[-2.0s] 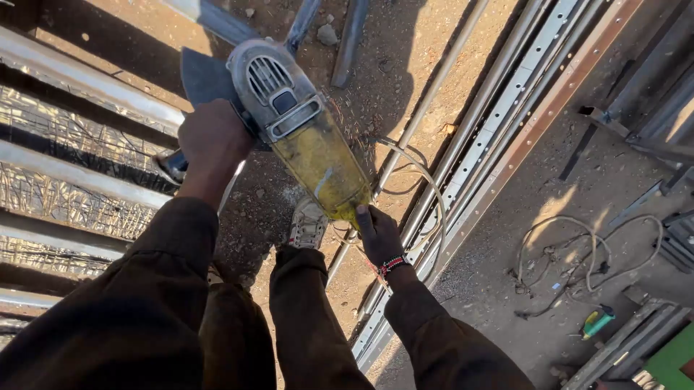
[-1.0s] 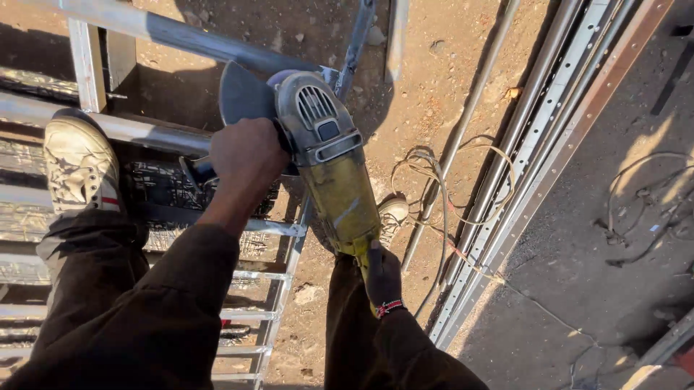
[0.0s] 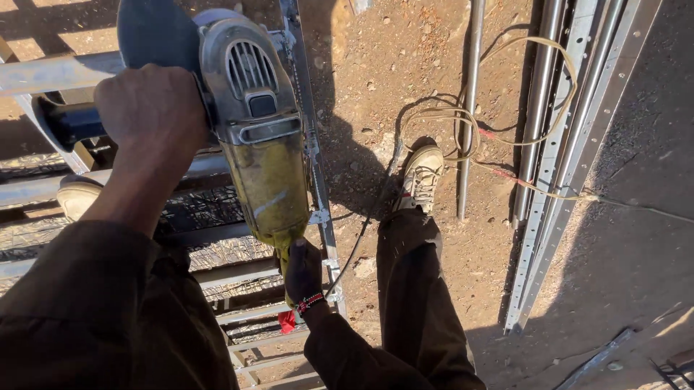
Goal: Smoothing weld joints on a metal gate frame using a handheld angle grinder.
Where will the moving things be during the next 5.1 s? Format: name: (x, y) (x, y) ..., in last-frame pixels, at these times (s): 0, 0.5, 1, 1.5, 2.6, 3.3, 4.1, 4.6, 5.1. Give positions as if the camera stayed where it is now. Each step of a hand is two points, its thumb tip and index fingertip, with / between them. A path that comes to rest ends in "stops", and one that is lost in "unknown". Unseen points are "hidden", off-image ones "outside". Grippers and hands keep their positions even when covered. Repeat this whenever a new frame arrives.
yellow angle grinder: (261, 146) (264, 153) (263, 160) (268, 147) (260, 127) (258, 125) (257, 98) (247, 50) outside
left hand: (178, 98)/(180, 112) (181, 100)/(187, 117) (181, 111)/(186, 121) (183, 96)/(190, 118) (192, 76)/(177, 94) (195, 91)/(175, 101) (182, 20)/(170, 42) outside/(129, 2) outside
right hand: (296, 245)/(281, 266) (284, 247)/(275, 264) (291, 250)/(279, 267) (298, 241)/(286, 262) (288, 228)/(273, 244) (302, 228)/(291, 221) (274, 211)/(239, 230) (283, 179)/(256, 194) (239, 140)/(219, 154)

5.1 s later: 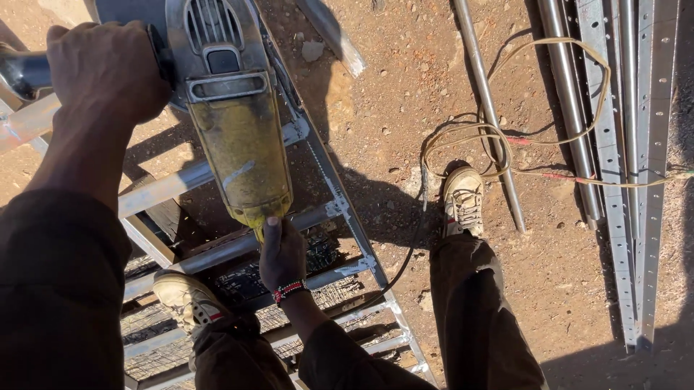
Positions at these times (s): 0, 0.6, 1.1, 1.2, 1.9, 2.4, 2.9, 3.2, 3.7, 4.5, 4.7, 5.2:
yellow angle grinder: (230, 106) (242, 135) (267, 157) (263, 153) (252, 138) (275, 167) (281, 186) (298, 213) (332, 205) (254, 134) (231, 109) (231, 112)
left hand: (155, 65)/(140, 66) (172, 106)/(161, 118) (200, 132)/(197, 139) (196, 126)/(191, 137) (187, 115)/(182, 129) (212, 144)/(208, 147) (222, 156)/(211, 166) (257, 201)/(242, 199) (278, 200)/(268, 203) (163, 127)/(183, 119) (132, 90)/(160, 54) (142, 98)/(152, 89)
right hand: (274, 219)/(263, 231) (293, 237)/(282, 245) (309, 256)/(300, 253) (311, 251)/(299, 245) (313, 236)/(304, 235) (319, 258)/(310, 252) (320, 277)/(308, 275) (350, 297)/(344, 290) (394, 285)/(395, 304) (307, 239)/(294, 253) (278, 218)/(266, 254) (295, 220)/(293, 244)

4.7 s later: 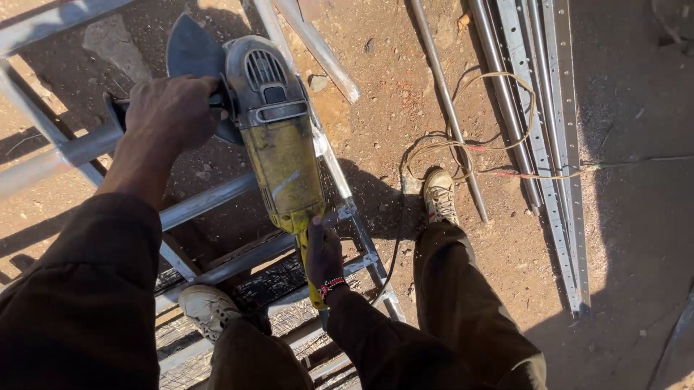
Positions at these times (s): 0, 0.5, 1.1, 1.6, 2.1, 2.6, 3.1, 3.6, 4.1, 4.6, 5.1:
yellow angle grinder: (276, 130) (268, 133) (274, 124) (294, 124) (272, 135) (281, 138) (279, 136) (274, 142) (270, 141) (253, 127) (247, 125)
left hand: (202, 118)/(219, 90) (206, 124)/(209, 117) (210, 103)/(202, 100) (233, 90)/(222, 101) (210, 128)/(201, 122) (216, 117)/(208, 117) (211, 118)/(203, 117) (206, 119)/(203, 127) (204, 124)/(200, 120) (197, 81)/(189, 91) (203, 65)/(192, 69)
right hand: (316, 213)/(300, 247) (320, 218)/(316, 240) (317, 211)/(302, 233) (337, 211)/(337, 241) (331, 212)/(325, 237) (330, 219)/(322, 236) (328, 217)/(328, 241) (325, 222)/(327, 246) (319, 220)/(318, 244) (277, 213)/(261, 213) (260, 207)/(240, 208)

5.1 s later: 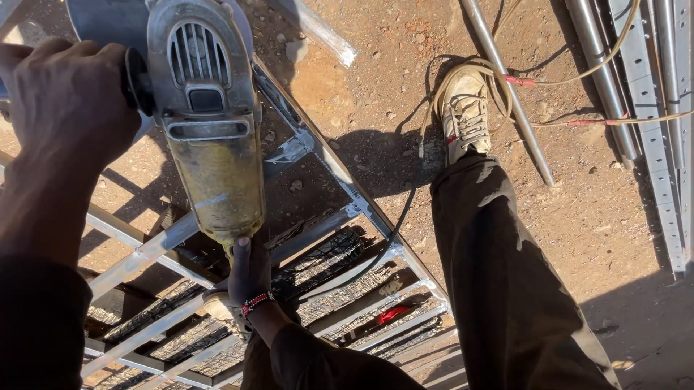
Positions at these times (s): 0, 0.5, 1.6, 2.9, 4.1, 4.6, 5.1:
yellow angle grinder: (210, 139) (232, 153) (226, 153) outside (119, 27) (126, 26) (123, 40)
left hand: (131, 77)/(121, 86) (151, 137)/(149, 142) (150, 155)/(152, 154) (63, 16)/outside outside (23, 4)/outside (35, 49)/outside
right hand: (243, 239)/(231, 231) (301, 243)/(289, 236) (312, 244)/(308, 238) (259, 116)/(270, 158) (234, 156)/(234, 182) (231, 157)/(236, 181) (240, 157)/(249, 190)

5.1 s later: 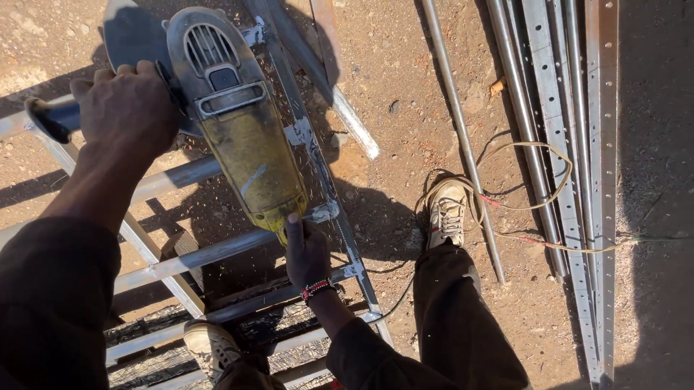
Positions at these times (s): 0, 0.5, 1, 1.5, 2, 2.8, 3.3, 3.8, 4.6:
yellow angle grinder: (239, 119) (248, 115) (250, 115) (245, 126) (251, 121) (249, 126) (244, 111) (231, 107) (233, 126)
left hand: (172, 107)/(149, 91) (181, 75)/(175, 72) (178, 98)/(170, 85) (178, 102)/(171, 90) (176, 83)/(171, 82) (180, 100)/(169, 88) (180, 80)/(164, 68) (158, 72)/(145, 81) (165, 106)/(157, 105)
right hand: (294, 217)/(283, 239) (284, 219)/(270, 226) (298, 218)/(285, 228) (283, 229)/(272, 235) (288, 225)/(271, 235) (293, 228)/(273, 235) (289, 216)/(275, 235) (288, 212)/(274, 231) (294, 224)/(281, 240)

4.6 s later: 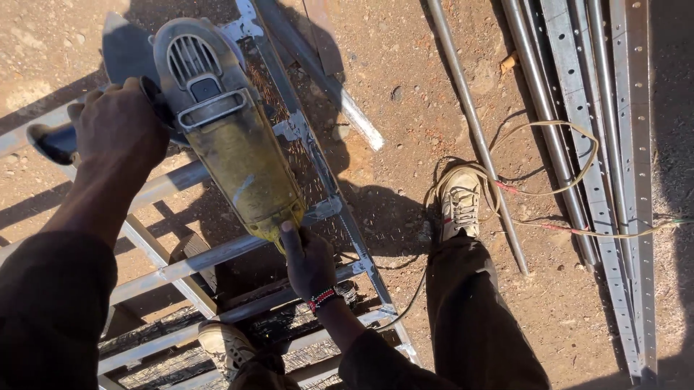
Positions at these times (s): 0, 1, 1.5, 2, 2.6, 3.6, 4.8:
yellow angle grinder: (221, 128) (164, 138) (108, 212) (120, 183) (156, 149) (99, 166) (98, 162)
left hand: (152, 112)/(144, 112) (116, 153)/(106, 149) (94, 264)/(106, 250) (92, 241)/(101, 231) (119, 213)/(129, 208) (82, 220)/(90, 209) (66, 218)/(78, 202)
right hand: (288, 226)/(279, 243) (250, 200)/(280, 226) (188, 186)/(252, 199) (210, 145)/(264, 163) (197, 128)/(260, 135) (171, 149)/(242, 168) (185, 150)/(230, 160)

